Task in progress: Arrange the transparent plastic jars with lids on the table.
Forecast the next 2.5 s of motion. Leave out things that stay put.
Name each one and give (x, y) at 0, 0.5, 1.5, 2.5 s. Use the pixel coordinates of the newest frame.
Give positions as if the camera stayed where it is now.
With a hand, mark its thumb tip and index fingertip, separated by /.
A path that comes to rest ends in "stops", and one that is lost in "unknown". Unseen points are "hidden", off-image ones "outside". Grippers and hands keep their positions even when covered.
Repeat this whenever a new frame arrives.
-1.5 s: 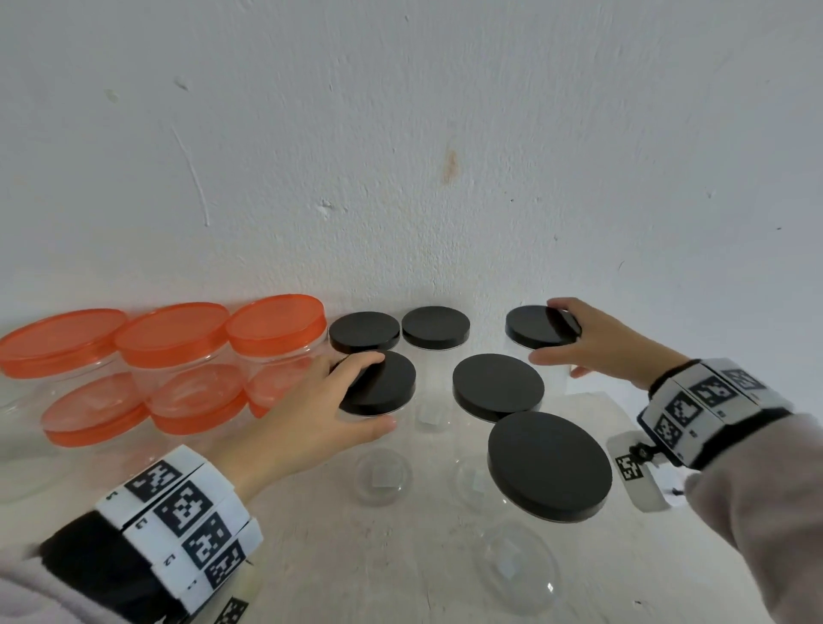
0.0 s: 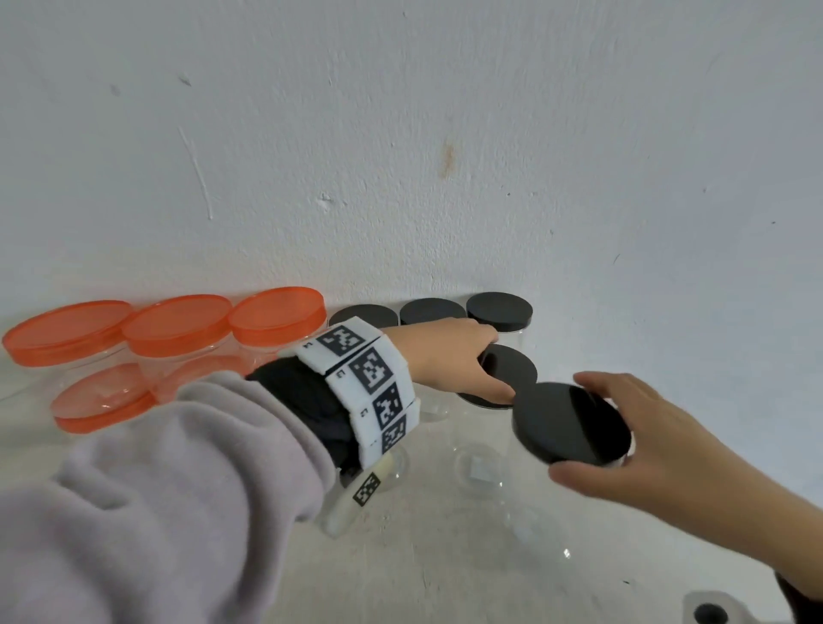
clear jar with black lid: (489, 422) (459, 410) (452, 402) (452, 402)
clear jar with black lid: (554, 473) (530, 398) (526, 392) (520, 391)
left hand: (515, 395)/(484, 364) (488, 387)/(453, 356) (389, 414)/(362, 344) (380, 397)/(359, 343)
right hand: (552, 480)/(562, 378) (523, 387)/(535, 344) (519, 375)/(524, 329) (517, 371)/(518, 330)

